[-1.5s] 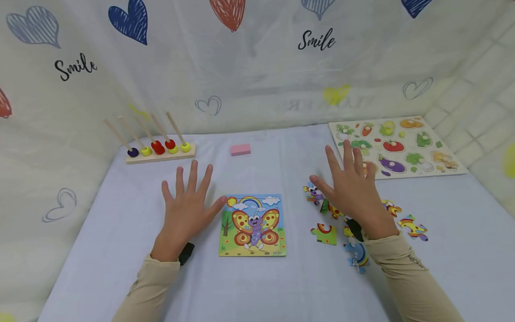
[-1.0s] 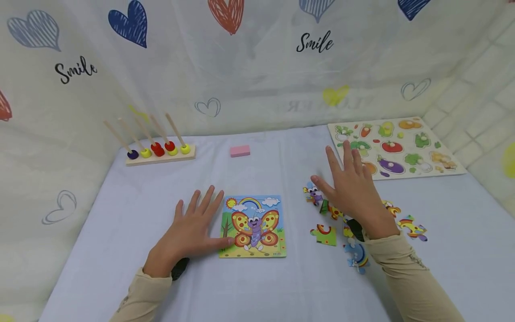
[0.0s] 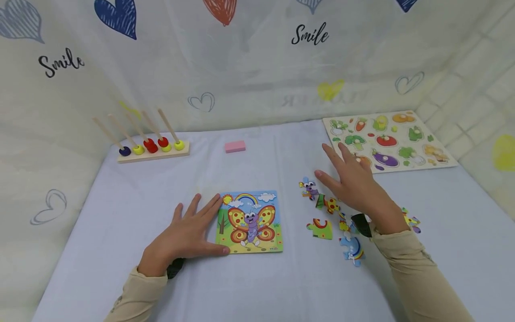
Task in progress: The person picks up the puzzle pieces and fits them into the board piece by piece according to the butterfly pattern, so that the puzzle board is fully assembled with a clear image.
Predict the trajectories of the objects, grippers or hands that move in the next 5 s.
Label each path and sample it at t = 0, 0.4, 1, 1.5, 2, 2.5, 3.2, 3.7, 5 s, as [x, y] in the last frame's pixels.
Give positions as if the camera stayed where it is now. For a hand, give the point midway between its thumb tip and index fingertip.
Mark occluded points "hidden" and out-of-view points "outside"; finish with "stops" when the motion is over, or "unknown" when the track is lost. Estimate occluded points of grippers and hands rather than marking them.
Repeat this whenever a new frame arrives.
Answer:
right hand: [327, 159] [331, 172] [342, 191] [348, 208] [352, 213] [352, 216] [351, 219] [351, 220] [352, 223]

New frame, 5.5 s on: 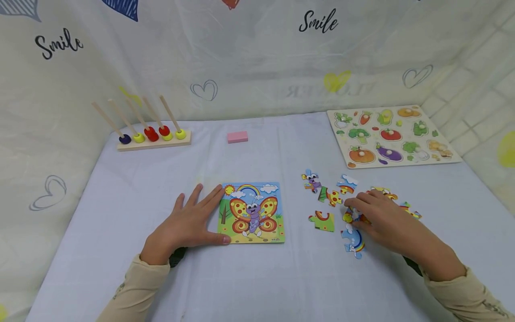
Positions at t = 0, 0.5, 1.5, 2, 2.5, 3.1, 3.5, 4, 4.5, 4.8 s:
sun corner puzzle piece: [351, 215] [356, 217] [337, 204] [322, 196] [293, 190] [264, 184] [245, 185] [231, 188] [229, 191] [229, 192]
right hand: [355, 219] [363, 219] [350, 204] [334, 195] [305, 186] [274, 181] [253, 179] [242, 181] [240, 185] [240, 187]

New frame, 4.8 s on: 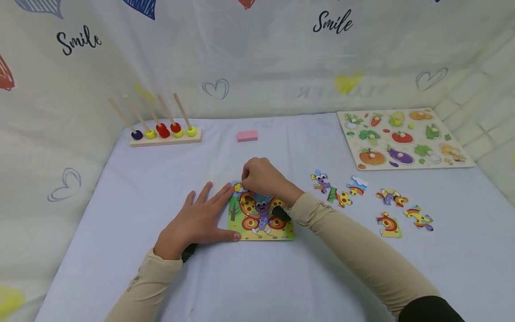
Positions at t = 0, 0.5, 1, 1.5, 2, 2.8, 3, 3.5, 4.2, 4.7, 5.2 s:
right hand: [250, 185] [251, 185] [252, 185] [253, 186] [251, 186] [252, 186] [251, 186] [247, 185] [305, 184] [355, 193] [375, 217]

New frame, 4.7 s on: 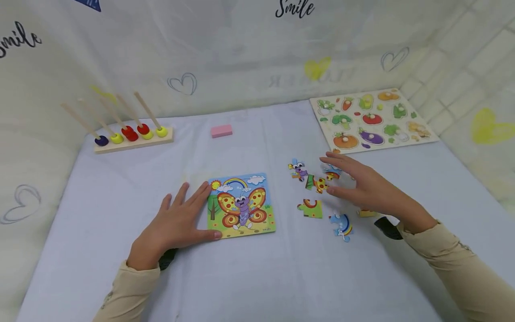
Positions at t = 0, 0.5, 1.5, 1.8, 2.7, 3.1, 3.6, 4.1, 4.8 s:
blue rainbow puzzle piece: [342, 225] [342, 225] [342, 225] [342, 225] [342, 223] [341, 222] [337, 219] stops
right hand: [330, 177] [350, 199] [343, 223] [342, 223] [346, 228] [346, 227] [343, 224] [343, 221] [344, 218]

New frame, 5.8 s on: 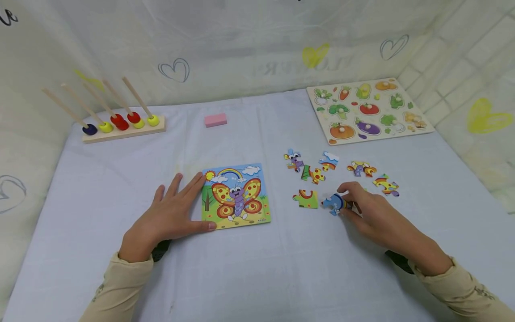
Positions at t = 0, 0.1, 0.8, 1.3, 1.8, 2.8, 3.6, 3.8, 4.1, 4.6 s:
blue rainbow puzzle piece: [332, 204] [333, 204] [332, 204] [329, 205] [329, 205] [328, 209] [324, 204] [322, 200] [317, 197] [303, 184]
right hand: [347, 205] [348, 205] [344, 204] [345, 207] [345, 204] [346, 207] [344, 204] [342, 200] [336, 192] [321, 179]

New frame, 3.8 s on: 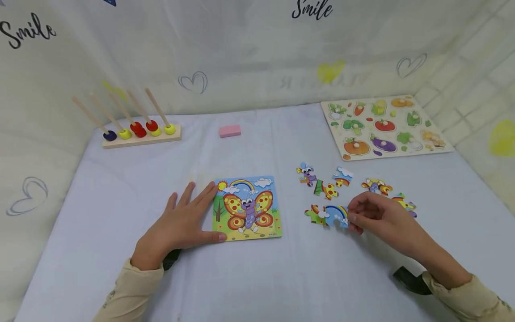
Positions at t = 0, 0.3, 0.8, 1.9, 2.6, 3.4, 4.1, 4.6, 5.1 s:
blue rainbow puzzle piece: [336, 216] [330, 212] [316, 198] [263, 184] [243, 188] stops
right hand: [356, 216] [350, 208] [335, 194] [279, 178] [255, 180] [255, 186] [252, 182] [262, 164] [292, 161]

